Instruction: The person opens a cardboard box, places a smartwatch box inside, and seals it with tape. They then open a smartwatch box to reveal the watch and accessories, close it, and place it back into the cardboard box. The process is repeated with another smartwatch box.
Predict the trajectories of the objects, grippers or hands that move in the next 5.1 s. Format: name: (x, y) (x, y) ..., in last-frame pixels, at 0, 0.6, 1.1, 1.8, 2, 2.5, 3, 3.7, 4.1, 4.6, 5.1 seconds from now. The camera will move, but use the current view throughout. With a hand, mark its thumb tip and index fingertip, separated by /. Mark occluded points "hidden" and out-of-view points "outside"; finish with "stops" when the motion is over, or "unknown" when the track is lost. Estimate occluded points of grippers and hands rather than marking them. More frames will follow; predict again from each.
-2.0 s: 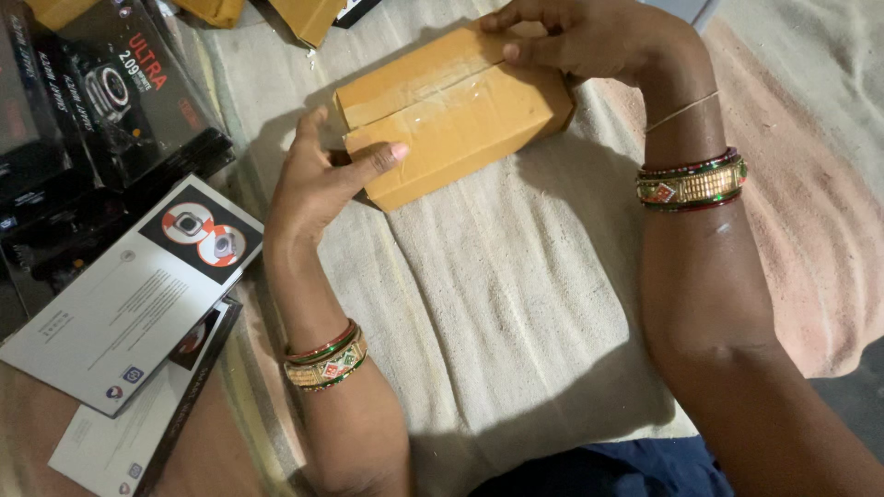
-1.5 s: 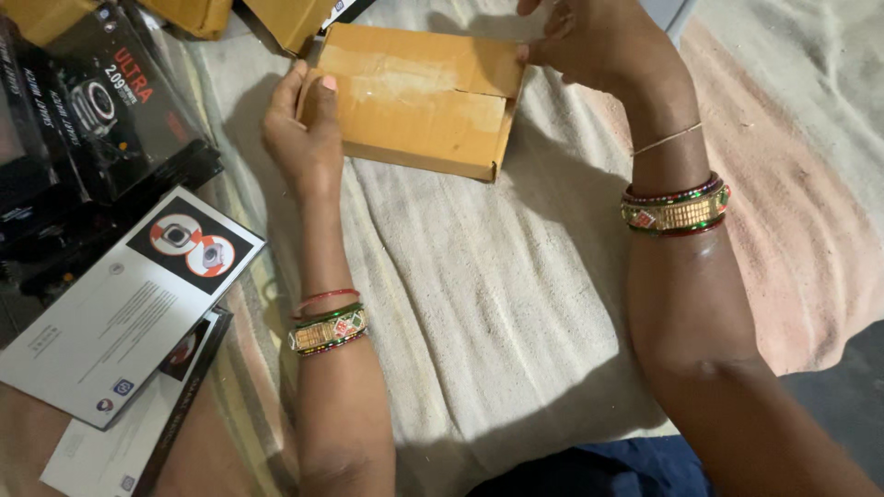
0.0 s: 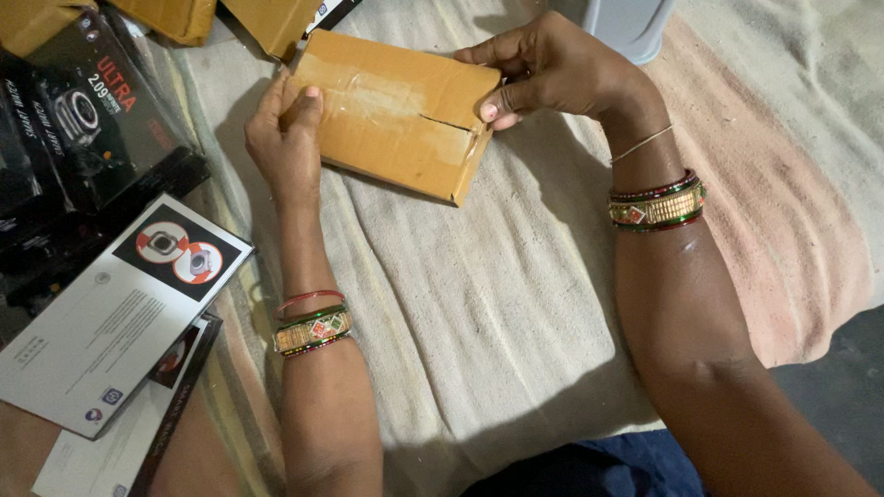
strip of clear tape: hidden hidden hidden hidden hidden hidden hidden outside (604, 2) (574, 12) (379, 103)
left hand: (312, 95)/(285, 66) (387, 106)/(276, 79) (343, 86)/(283, 85) (322, 99)/(297, 96) (383, 83)/(328, 77) (460, 107)/(319, 74) (456, 111)/(317, 80) (455, 109)/(316, 83) (456, 107)/(318, 79) (345, 100)/(333, 85) (353, 109)/(340, 101)
right hand: (484, 117)/(455, 61) (483, 126)/(459, 70) (477, 119)/(453, 62) (474, 120)/(453, 64) (478, 124)/(453, 63) (534, 17)/outside unknown

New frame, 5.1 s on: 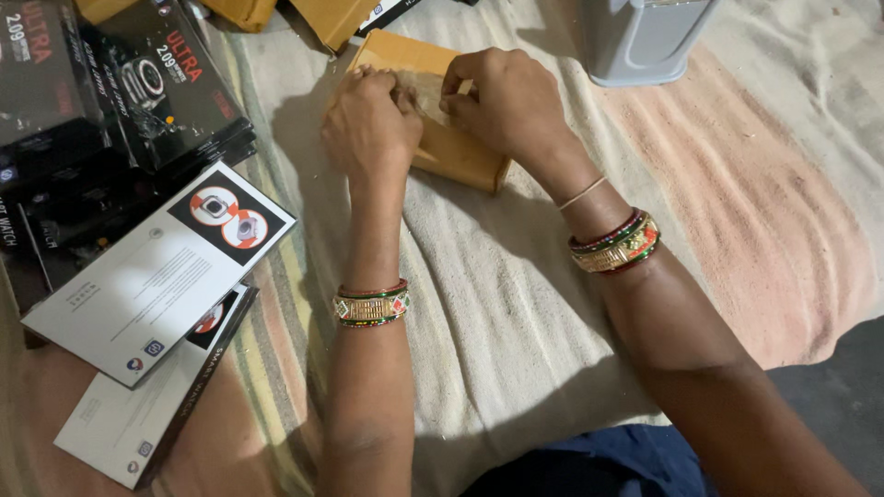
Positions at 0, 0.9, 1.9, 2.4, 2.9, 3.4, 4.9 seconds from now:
taped brown cardboard box: (425, 110) (432, 110) (443, 104) (430, 107) (439, 74) (431, 68) (441, 112)
strip of clear tape: (430, 97) (446, 101) (444, 99) (434, 102) (449, 78) hidden (436, 113)
left hand: (403, 101)/(392, 92) (403, 96)/(390, 84) (401, 103)/(382, 82) (359, 76)/(341, 80) (363, 97)/(347, 63) (375, 97)/(363, 62) (335, 102)/(329, 77)
right hand: (447, 105)/(451, 95) (517, 50)/outside (411, 167)/(453, 85) (477, 95)/(524, 47) (561, 14)/(559, 1) (470, 70)/(479, 36) (511, 47)/(506, 28)

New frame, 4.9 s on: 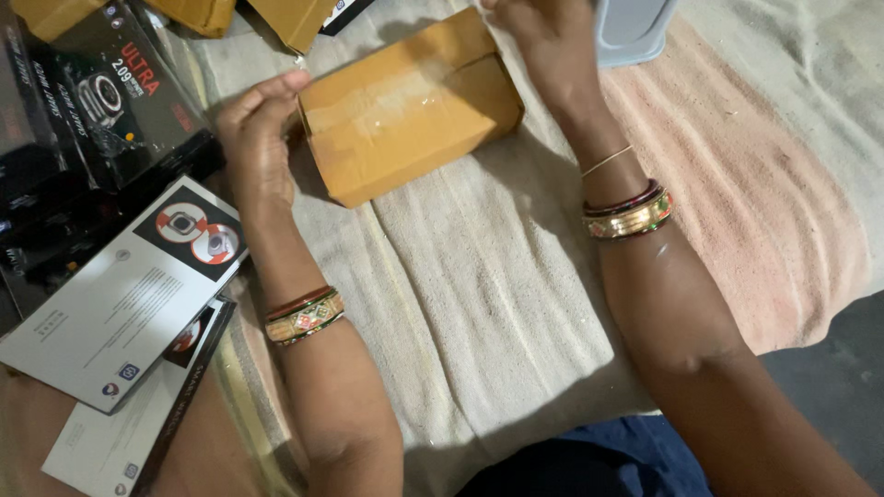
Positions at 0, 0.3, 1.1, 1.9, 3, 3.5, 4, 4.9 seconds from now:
taped brown cardboard box: (410, 106) (402, 106) (289, 79) hidden hidden hidden hidden hidden
black and white smartwatch box: (133, 291) (133, 291) (133, 291) (133, 291) (240, 276) (325, 148) (392, 134) (459, 92)
strip of clear tape: (403, 108) (388, 112) (283, 64) hidden hidden hidden hidden hidden
left hand: (300, 101)/(292, 75) (352, 117)/(320, 109) (216, 131)/(192, 102) (74, 73)/(35, 53) (308, 194)/(277, 185) (171, 68)/(180, 61) (287, 86)/(288, 74) (281, 26)/(292, 27)
right hand: (475, 34)/(471, 13) (415, 139)/(400, 102) (493, 29)/(490, 11) (471, 60)/(473, 47) (468, 70)/(467, 65) (408, 162)/(374, 149) (419, 137)/(376, 170) (451, 162)/(466, 47)

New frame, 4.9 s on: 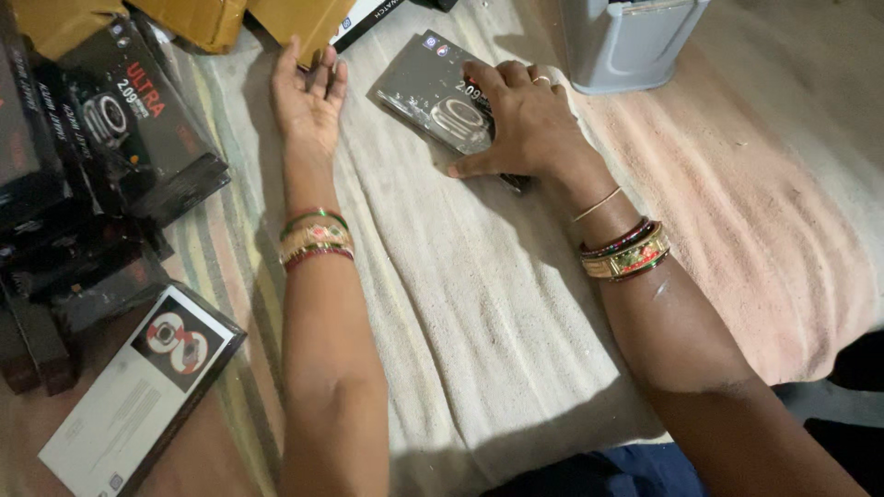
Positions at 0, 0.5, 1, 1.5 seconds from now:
black and white smartwatch box: (463, 113) (483, 130) (561, 63) (500, 16)
flat brown cardboard box: (301, 23) (366, 49) (385, 138) (417, 143)
left hand: (289, 43)/(300, 42) (307, 92)/(325, 96) (379, 221)/(364, 241) (422, 106)/(379, 63)
right hand: (455, 181)/(471, 66) (480, 110)/(505, 107) outside outside

